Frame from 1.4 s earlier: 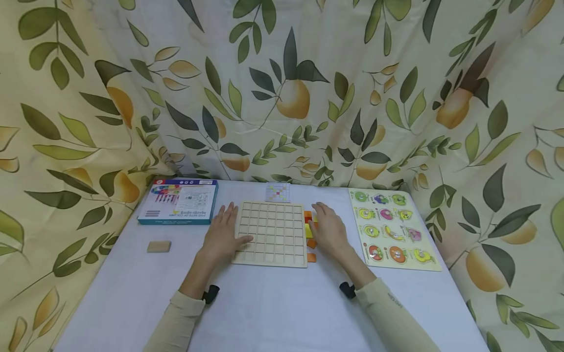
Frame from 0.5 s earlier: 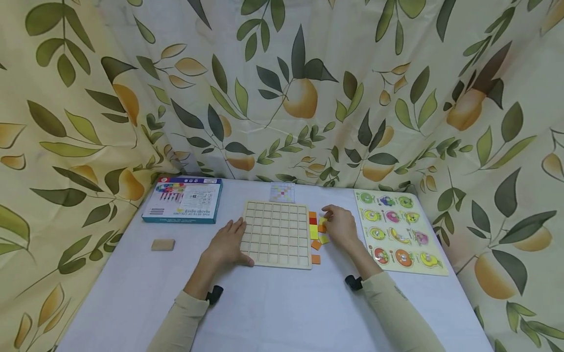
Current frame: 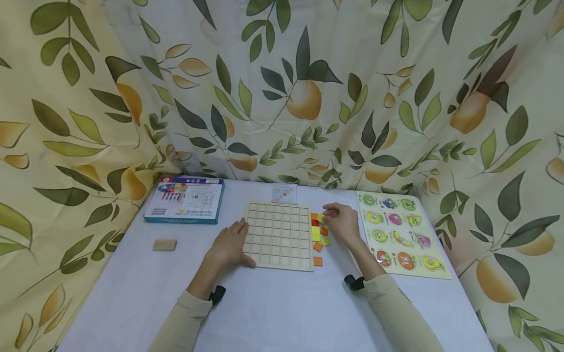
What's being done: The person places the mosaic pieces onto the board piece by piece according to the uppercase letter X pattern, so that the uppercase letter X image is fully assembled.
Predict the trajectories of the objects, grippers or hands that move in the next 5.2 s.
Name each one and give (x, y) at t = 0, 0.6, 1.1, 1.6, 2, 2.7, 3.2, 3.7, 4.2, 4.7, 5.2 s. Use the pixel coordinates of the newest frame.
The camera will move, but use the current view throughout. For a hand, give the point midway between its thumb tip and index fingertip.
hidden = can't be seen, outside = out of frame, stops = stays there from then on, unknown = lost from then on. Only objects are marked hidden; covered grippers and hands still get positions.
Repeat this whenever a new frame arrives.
yellow square mosaic tile: (322, 218) (295, 212) (280, 211) (266, 213) (261, 213) stops
right hand: (334, 213) (309, 207) (293, 206) (279, 207) (273, 207) (273, 210) (287, 211) (312, 220) (328, 229) stops

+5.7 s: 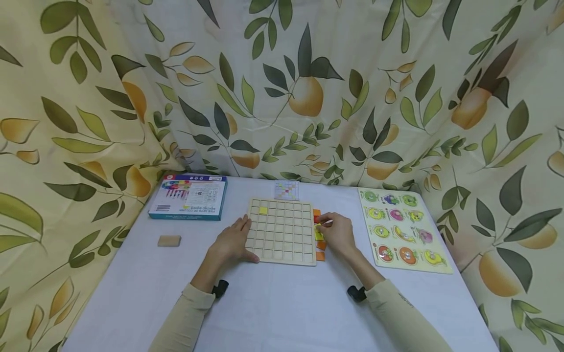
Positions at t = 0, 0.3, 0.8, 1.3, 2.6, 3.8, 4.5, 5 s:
yellow square mosaic tile: (318, 227) (318, 224) (302, 219) (287, 217) (270, 219) stops
right hand: (327, 224) (329, 219) (312, 214) (298, 210) (280, 215) (311, 214) (328, 219) (331, 216)

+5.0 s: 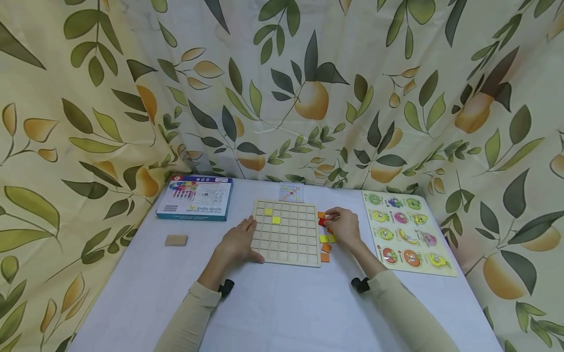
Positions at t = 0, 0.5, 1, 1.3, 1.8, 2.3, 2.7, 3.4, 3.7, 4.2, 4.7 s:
red square mosaic tile: (322, 222) (317, 219) (307, 219) (297, 222) (287, 228) stops
right hand: (335, 218) (330, 215) (320, 215) (309, 217) (298, 223) (295, 224) (295, 225) (315, 224) (325, 226) (333, 236) (335, 236)

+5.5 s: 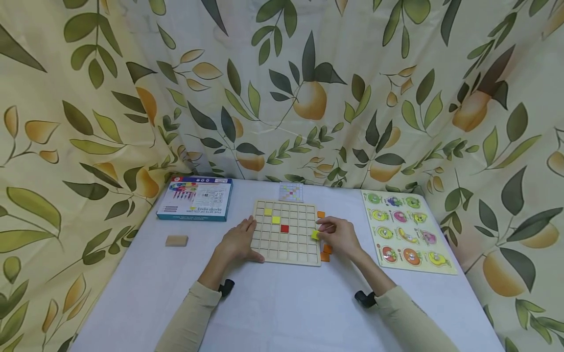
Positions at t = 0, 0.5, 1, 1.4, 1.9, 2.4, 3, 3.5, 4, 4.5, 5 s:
yellow square mosaic tile: (316, 235) (303, 235) (294, 236) stops
yellow square mosaic tile: (332, 238) (332, 238) (332, 238) hidden hidden hidden (332, 238) (331, 239) (330, 241) (323, 238) (311, 240)
right hand: (327, 229) (313, 230) (304, 230) (304, 233) (307, 233) (327, 226) (343, 235) (341, 238) (341, 237) (334, 234) (321, 237)

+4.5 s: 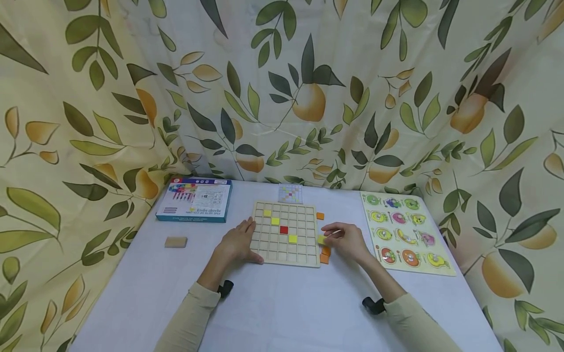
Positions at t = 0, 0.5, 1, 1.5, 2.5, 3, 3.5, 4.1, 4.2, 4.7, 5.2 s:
yellow square mosaic tile: (322, 240) (310, 241) (302, 246) stops
orange square mosaic tile: (330, 230) (330, 230) (330, 230) (330, 230) (330, 229) (330, 229) (330, 229) (328, 226) (327, 225) (317, 219) (309, 216)
right hand: (333, 235) (320, 238) (313, 242) (313, 245) (329, 233) (340, 228) (340, 229) (340, 222) (338, 220) (330, 214) (320, 211)

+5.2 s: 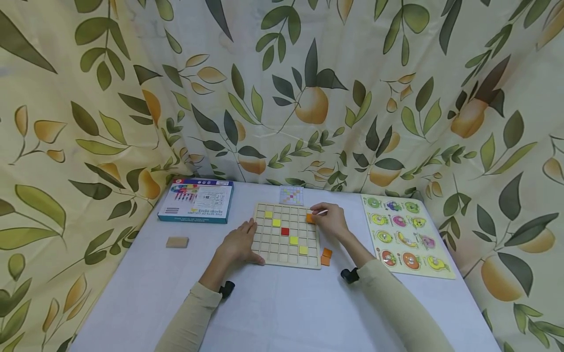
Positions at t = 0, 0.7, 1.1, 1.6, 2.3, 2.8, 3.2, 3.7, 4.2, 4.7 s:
orange square mosaic tile: hidden hidden hidden (321, 218) (323, 217) (317, 218) (307, 219) (298, 221) (294, 224) (293, 224)
right hand: (321, 213) (313, 214) (316, 215) (330, 216) (334, 213) (328, 213) (318, 214) (309, 216) (305, 218) (305, 222)

